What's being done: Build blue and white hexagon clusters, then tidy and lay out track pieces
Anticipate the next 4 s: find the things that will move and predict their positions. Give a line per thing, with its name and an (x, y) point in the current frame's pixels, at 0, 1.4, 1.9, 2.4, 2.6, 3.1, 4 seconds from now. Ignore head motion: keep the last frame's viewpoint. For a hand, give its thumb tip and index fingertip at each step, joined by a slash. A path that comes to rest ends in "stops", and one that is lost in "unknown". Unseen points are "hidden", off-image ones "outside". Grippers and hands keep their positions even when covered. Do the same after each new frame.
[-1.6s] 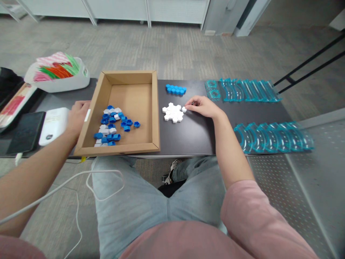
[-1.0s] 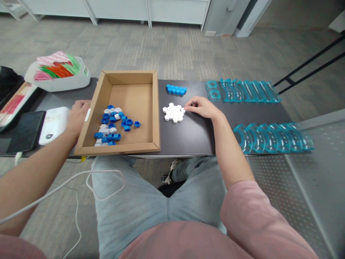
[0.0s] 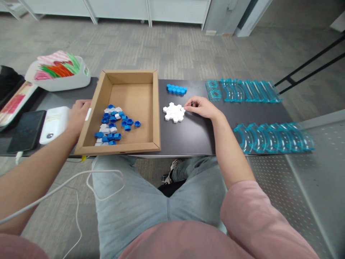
blue hexagon piece: (128, 128) (128, 128) (128, 128) (128, 128) (128, 128) (128, 128) (137, 126)
right hand: (182, 110)/(184, 109) (183, 110)/(185, 110) (183, 110)/(185, 111) (183, 110)/(185, 110) (183, 111)/(185, 110) (184, 105)/(181, 103) (127, 123)/(126, 125)

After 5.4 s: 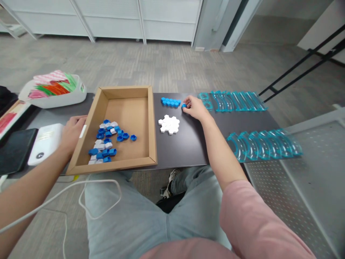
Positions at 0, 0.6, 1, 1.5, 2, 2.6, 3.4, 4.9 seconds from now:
blue hexagon piece: (134, 137) (134, 137) (134, 137) (134, 137) (134, 137) (135, 135) (161, 102) (161, 107)
right hand: (183, 110)/(183, 104) (178, 109)/(181, 101) (178, 109)/(181, 101) (178, 108)/(180, 101) (178, 101)/(182, 97) (134, 139)/(130, 136) (161, 105)/(161, 102) (165, 103)/(163, 105)

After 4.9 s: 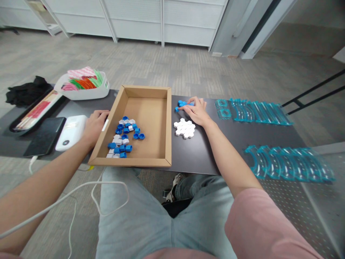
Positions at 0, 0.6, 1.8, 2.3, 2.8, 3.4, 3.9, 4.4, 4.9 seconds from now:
blue hexagon piece: (142, 137) (142, 137) (142, 137) (142, 137) (142, 136) (172, 103) (184, 112) stops
right hand: (182, 106)/(179, 108) (183, 105)/(180, 107) (183, 105)/(180, 108) (198, 94)/(191, 105) (145, 135)/(145, 134) (170, 108)/(167, 105) (183, 113)/(184, 111) (182, 111)/(181, 111) (183, 110)/(181, 109)

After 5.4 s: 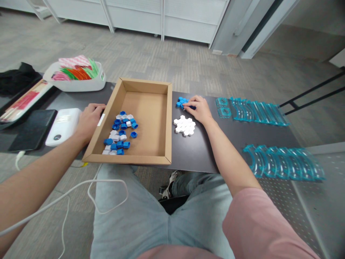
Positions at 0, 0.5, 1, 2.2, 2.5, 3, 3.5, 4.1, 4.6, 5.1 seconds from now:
right hand: (182, 106)/(181, 106) (182, 106)/(183, 107) (183, 108)/(184, 109) (200, 97)/(197, 99) (199, 99)/(196, 100) (203, 97)/(200, 98) (202, 99)/(199, 100) (200, 98)/(197, 100) (200, 97)/(198, 99) (150, 120)/(148, 119)

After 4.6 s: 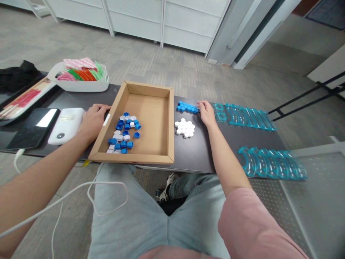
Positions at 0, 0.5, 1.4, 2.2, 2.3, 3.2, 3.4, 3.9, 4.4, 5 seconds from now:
blue hexagon piece: (137, 135) (137, 135) (190, 109) (187, 113) (187, 113) stops
right hand: (199, 102)/(197, 104) (153, 122)/(151, 120) (189, 113)/(191, 111) (186, 114)/(186, 112) (187, 114)/(187, 112) (186, 112)/(185, 112) (186, 112)/(185, 112) (186, 111)/(185, 111) (188, 109)/(187, 109) (175, 112)/(174, 113)

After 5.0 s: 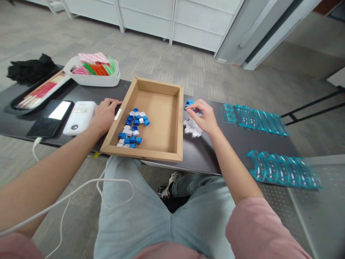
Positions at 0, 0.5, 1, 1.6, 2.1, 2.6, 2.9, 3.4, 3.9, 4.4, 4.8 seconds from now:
blue hexagon piece: (139, 140) (143, 137) (203, 108) (200, 114) (199, 113) stops
right hand: (185, 110)/(183, 111) (144, 138)/(140, 142) (200, 109)/(204, 107) (196, 115)/(198, 112) (197, 113)/(198, 113) (197, 113)/(197, 113) (197, 112)/(197, 112) (197, 112)/(197, 112) (202, 109)/(201, 108) (187, 110)/(186, 111) (147, 123)/(146, 122)

